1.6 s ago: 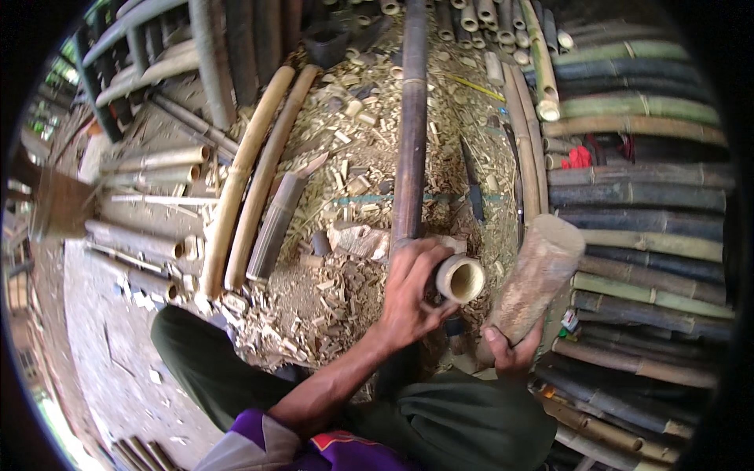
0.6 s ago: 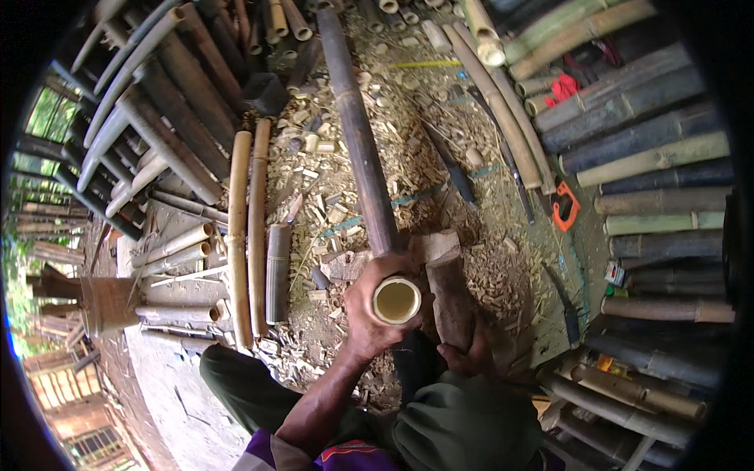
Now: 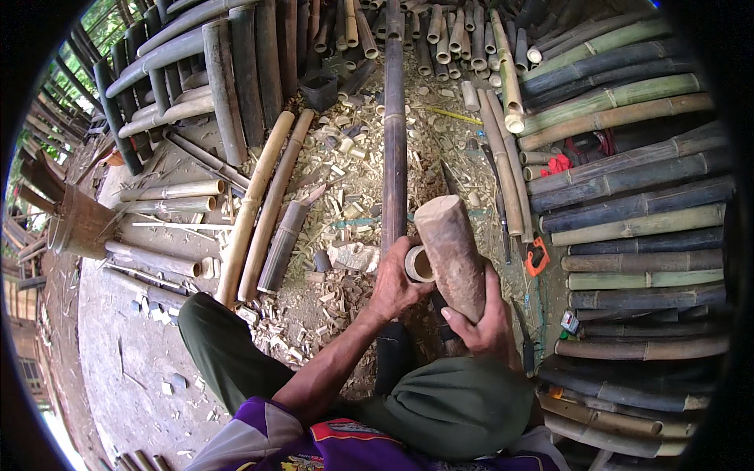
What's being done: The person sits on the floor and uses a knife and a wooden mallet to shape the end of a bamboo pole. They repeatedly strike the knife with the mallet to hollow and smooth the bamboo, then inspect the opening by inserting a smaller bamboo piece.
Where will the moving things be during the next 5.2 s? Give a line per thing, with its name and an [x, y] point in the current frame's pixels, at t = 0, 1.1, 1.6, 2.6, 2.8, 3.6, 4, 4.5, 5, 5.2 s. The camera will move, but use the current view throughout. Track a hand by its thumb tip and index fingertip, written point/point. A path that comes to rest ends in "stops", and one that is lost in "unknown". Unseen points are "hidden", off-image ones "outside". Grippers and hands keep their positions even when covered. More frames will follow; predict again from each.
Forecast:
short bamboo tube: [418, 264] hidden [398, 280] [407, 268] [419, 283] [433, 210] [537, 211] [537, 203] stops
wooden mallet: [452, 259] [438, 243] [471, 287] [474, 251] [474, 251] [474, 251] [474, 251] [480, 256] [510, 277] [502, 273]
left hand: [437, 282]/[423, 246] [433, 290]/[419, 245] [398, 294]/[414, 262] [417, 282]/[407, 264] [426, 285]/[421, 267] [456, 208]/[446, 214] [468, 326]/[470, 318] [380, 294]/[361, 286] [390, 301]/[382, 297] [390, 305]/[383, 302]
right hand: [448, 313]/[484, 257] [442, 307]/[470, 245] [462, 305]/[477, 287] [417, 237]/[402, 256] [424, 255]/[409, 265] [467, 261]/[487, 221] [531, 232]/[546, 225] [448, 293]/[478, 266] [485, 314]/[508, 289] [482, 312]/[507, 292]

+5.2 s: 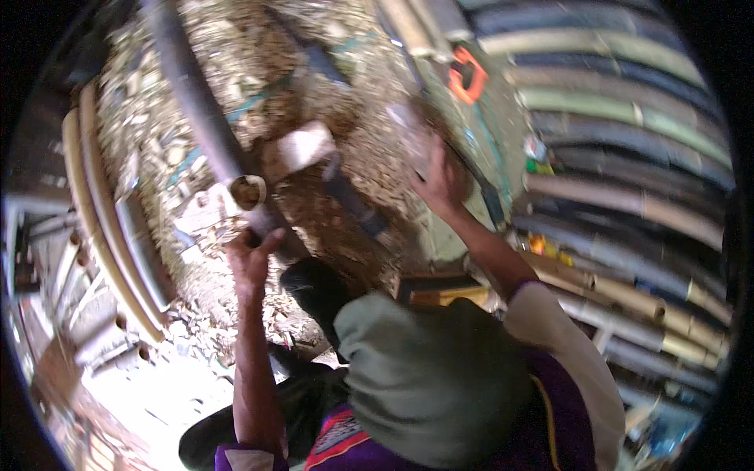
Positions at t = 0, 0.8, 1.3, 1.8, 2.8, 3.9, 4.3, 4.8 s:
long dark bamboo pole: [210, 124] [210, 124] [210, 124] [179, 119] [232, 117] [204, 106] [216, 104] [217, 102]
large knife with black-wrapped handle: [482, 185] [482, 185] hidden hidden hidden hidden [270, 206] [193, 250]
left hand: [283, 232]/[276, 225] [263, 317]/[263, 310] [312, 313]/[293, 306] [306, 328]/[284, 327] [376, 373]/[375, 373] [246, 308]/[253, 292] [287, 302]/[249, 306] [266, 279]/[244, 288]
right hand: [411, 170]/[437, 134] [398, 164]/[423, 130] [390, 156]/[414, 122] [342, 177]/[341, 129] [427, 251]/[433, 244] [485, 168]/[482, 165] [301, 180]/[313, 197] [233, 218]/[248, 198]

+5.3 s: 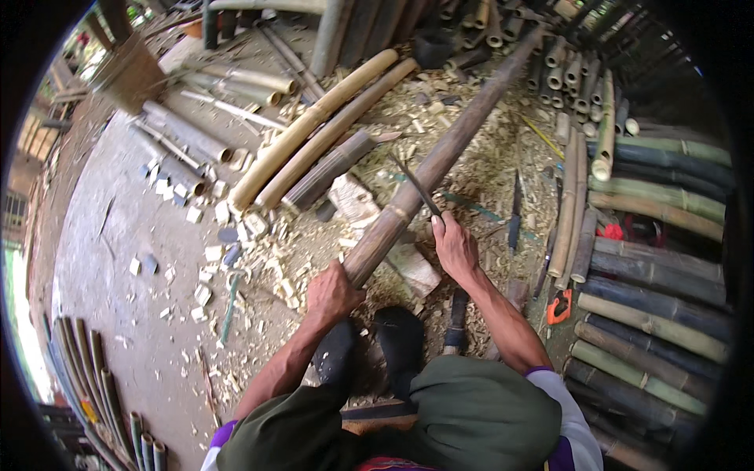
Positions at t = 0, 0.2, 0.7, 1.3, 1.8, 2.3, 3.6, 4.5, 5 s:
long dark bamboo pole: [438, 165] [437, 152] [436, 145] [424, 170] [428, 170] [431, 168] [425, 172] [429, 174] [422, 172]
large knife with black-wrapped handle: [423, 195] [382, 229] [370, 240] [408, 195] [421, 195] [363, 252] [388, 226] [400, 218] [376, 236]
left hand: [358, 292]/[337, 277] [356, 294]/[334, 279] [353, 296]/[332, 279] [357, 293]/[334, 271] [355, 293]/[335, 275] [355, 300]/[331, 281] [350, 302]/[329, 285] [348, 308]/[344, 290] [337, 303]/[343, 286]
right hand: [433, 220]/[441, 223] [410, 240]/[421, 243] [393, 254]/[406, 248] [413, 230]/[423, 235] [416, 227]/[424, 231] [400, 257]/[412, 255] [409, 241]/[421, 242] [417, 230]/[424, 239] [405, 238]/[415, 240]

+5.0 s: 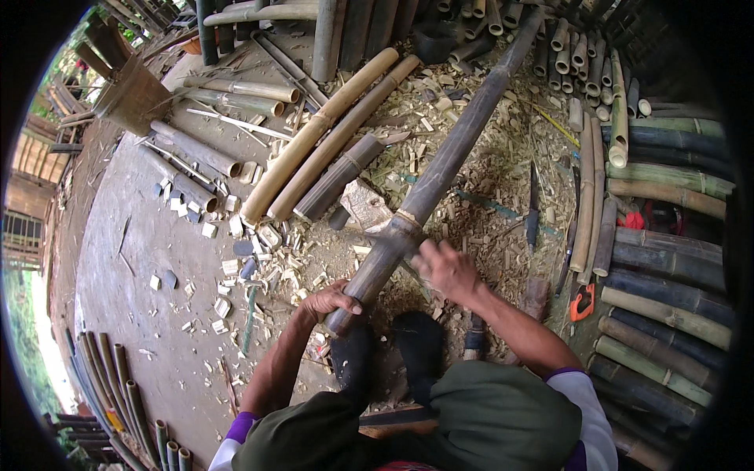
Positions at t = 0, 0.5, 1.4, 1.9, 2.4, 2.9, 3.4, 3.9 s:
long dark bamboo pole: [441, 171] [447, 178] [425, 193] [417, 207] stops
large knife with black-wrapped handle: [395, 241] [390, 249] [408, 253] [416, 232] [389, 259] [420, 239] [409, 235] [385, 259]
left hand: [358, 310]/[364, 292] [358, 317]/[385, 316] [330, 334]/[315, 319] [330, 356]/[312, 342] [326, 359]/[306, 346] stops
right hand: [424, 243]/[435, 244] [430, 251]/[440, 247] [421, 285]/[410, 273] [418, 264]/[416, 266] [415, 274]/[414, 279] [416, 272]/[414, 275] [424, 253]/[420, 259] [410, 275]/[412, 279]

